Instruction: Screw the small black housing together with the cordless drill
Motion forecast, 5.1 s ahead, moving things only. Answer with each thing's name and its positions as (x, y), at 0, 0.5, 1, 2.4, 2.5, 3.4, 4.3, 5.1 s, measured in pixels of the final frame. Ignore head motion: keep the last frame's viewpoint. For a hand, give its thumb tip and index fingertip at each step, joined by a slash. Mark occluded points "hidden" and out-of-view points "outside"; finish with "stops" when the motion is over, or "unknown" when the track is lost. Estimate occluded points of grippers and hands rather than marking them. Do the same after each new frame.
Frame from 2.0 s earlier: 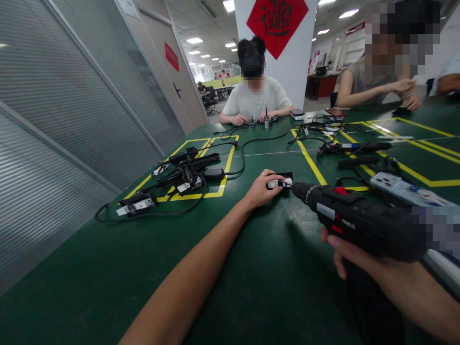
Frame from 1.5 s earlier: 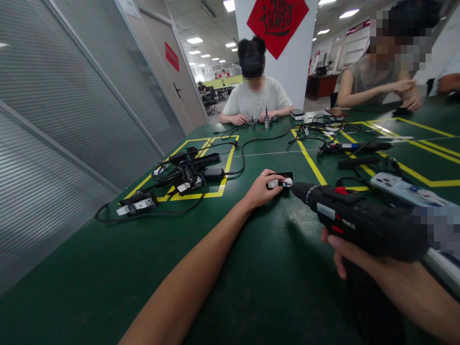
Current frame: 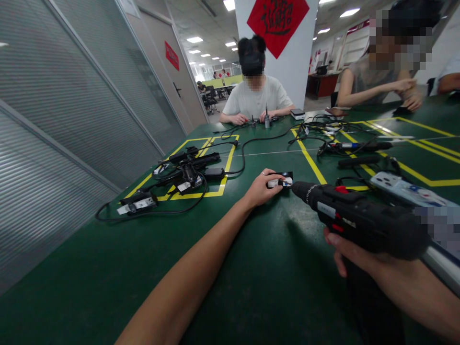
right hand: (329, 235)/(334, 251) (329, 234)/(345, 269) (330, 233)/(331, 246) (332, 237)/(339, 258) (333, 237)/(341, 261) unknown

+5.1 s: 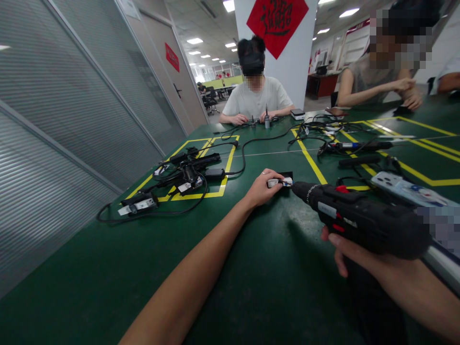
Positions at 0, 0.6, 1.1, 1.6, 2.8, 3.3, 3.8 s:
right hand: (332, 235)/(323, 231) (331, 236)/(338, 264) (326, 237)/(322, 214) (321, 242)/(310, 233) unknown

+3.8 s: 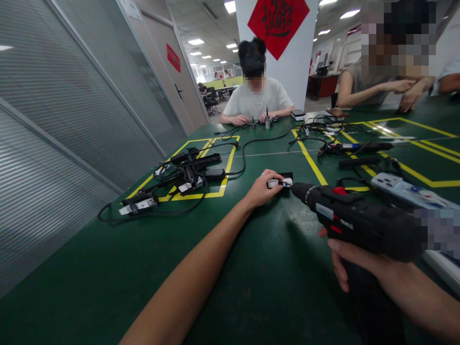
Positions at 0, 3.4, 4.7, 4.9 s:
right hand: (326, 239)/(319, 232) (331, 238)/(321, 234) (328, 238)/(326, 252) (328, 238)/(333, 265)

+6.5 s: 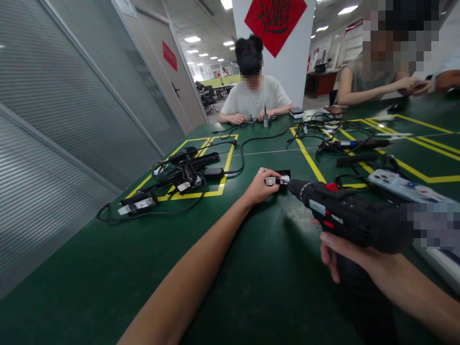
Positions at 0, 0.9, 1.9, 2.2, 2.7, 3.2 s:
right hand: (326, 235)/(329, 259) (326, 234)/(332, 253) (326, 233)/(320, 239) (327, 233)/(324, 243) (326, 230)/(321, 241) (327, 237)/(323, 238)

